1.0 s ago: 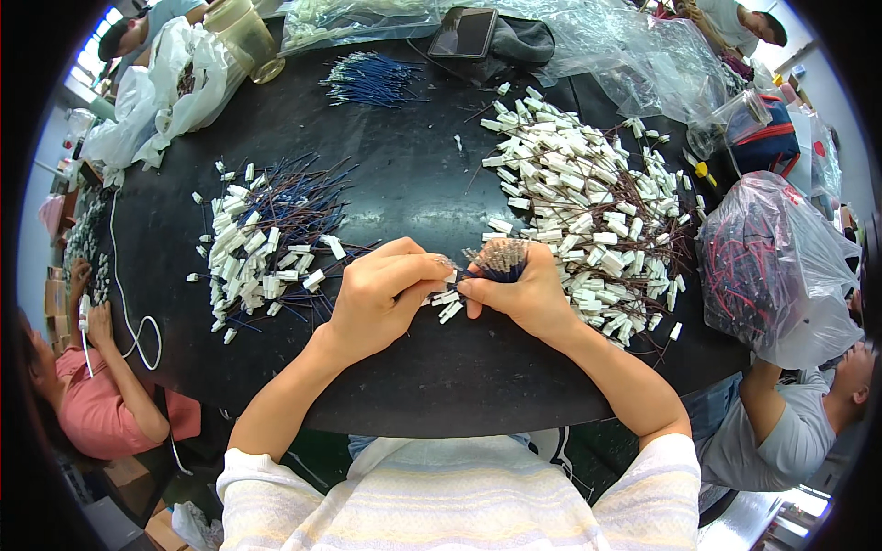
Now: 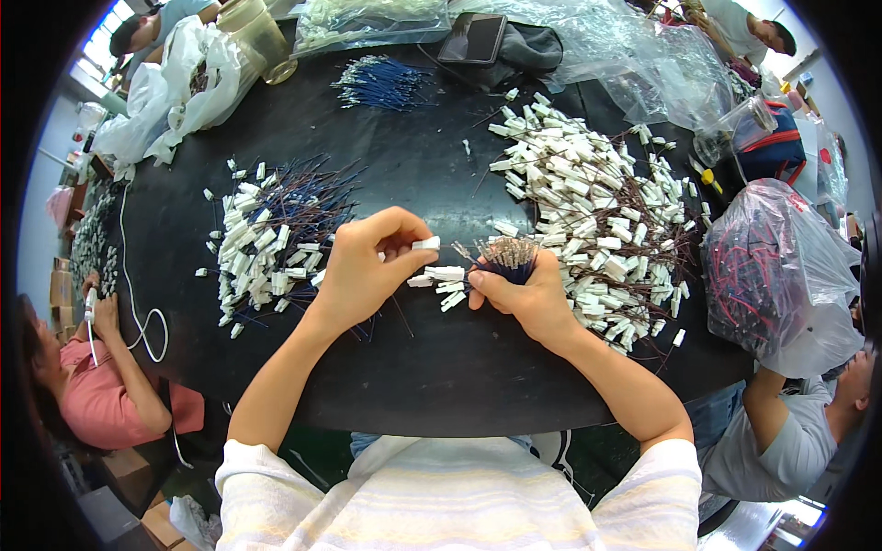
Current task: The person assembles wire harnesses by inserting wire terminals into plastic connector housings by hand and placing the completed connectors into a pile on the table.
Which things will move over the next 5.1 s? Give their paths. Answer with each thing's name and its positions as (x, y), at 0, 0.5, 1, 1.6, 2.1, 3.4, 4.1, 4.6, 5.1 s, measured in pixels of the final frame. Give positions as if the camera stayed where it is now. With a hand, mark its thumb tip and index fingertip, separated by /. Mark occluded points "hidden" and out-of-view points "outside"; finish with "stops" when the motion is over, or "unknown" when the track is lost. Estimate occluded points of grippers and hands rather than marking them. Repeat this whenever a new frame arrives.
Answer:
bundle of blue wires with metal terminals: (507, 259) (502, 268) (502, 267) (509, 260) (506, 266) (505, 276) (498, 277) (494, 276) (502, 264)
cluster of wired white connectors: (449, 287) (447, 295) (449, 293) (451, 297) (453, 303) (445, 309) stops
white connector with brown wire: (427, 244) (426, 259) (432, 262) (438, 278) (443, 284) hidden hidden hidden hidden
white connector with brown wire: (504, 227) (504, 227) (504, 227) (504, 227) (504, 227) (427, 259) (431, 266) (438, 263) (452, 277)
left hand: (434, 253)/(428, 240) (424, 268)/(419, 255) (427, 266)/(425, 259) (431, 280)/(431, 270) (431, 289)/(438, 276) (421, 257)/(430, 251) (419, 264)/(428, 264) (420, 269)/(421, 259) (429, 282)/(435, 269)
right hand: (475, 277)/(476, 280) (471, 284)/(475, 292) (467, 285)/(475, 290) (473, 281)/(480, 281) (469, 287)/(474, 281) (469, 289)/(479, 297) (464, 289)/(476, 302) (461, 288)/(472, 298) (468, 285)/(473, 280)

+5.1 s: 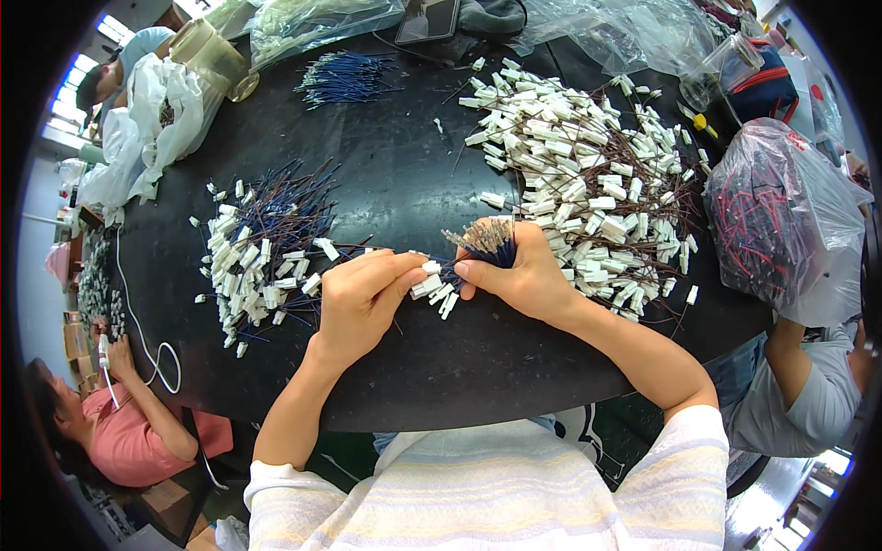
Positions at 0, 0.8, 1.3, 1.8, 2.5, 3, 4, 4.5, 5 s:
bundle of blue wires with metal terminals: (489, 242) (479, 280) (500, 237) (493, 242) (494, 243) (496, 247) (500, 261) (495, 252) (493, 255)
cluster of wired white connectors: (437, 292) (436, 309) (441, 275) (436, 282) (437, 285) (434, 278) hidden hidden hidden
white connector with brown wire: (429, 267) (385, 287) (387, 279) (382, 282) hidden hidden hidden hidden hidden
white connector with brown wire: (492, 200) (492, 200) (405, 224) (402, 240) (427, 257) hidden hidden hidden hidden
white connector with brown wire: hidden hidden hidden (469, 201) (469, 201) (469, 201) (460, 210) (414, 259) (441, 271)
left hand: (417, 272)/(421, 259) (416, 245)/(422, 240) (405, 230)/(407, 217) (392, 249)/(397, 231) (414, 265)/(419, 248) (450, 295)/(451, 219) (449, 222)/(453, 210) (414, 266)/(417, 249) (434, 278)/(436, 266)
right hand: (457, 269)/(462, 263) (455, 295)/(459, 284) (471, 259)/(473, 260) (465, 266)/(468, 262) (461, 264)/(465, 261) (458, 265)/(459, 261) (457, 275)/(453, 275) (462, 268)/(467, 266) (461, 271)/(465, 271)

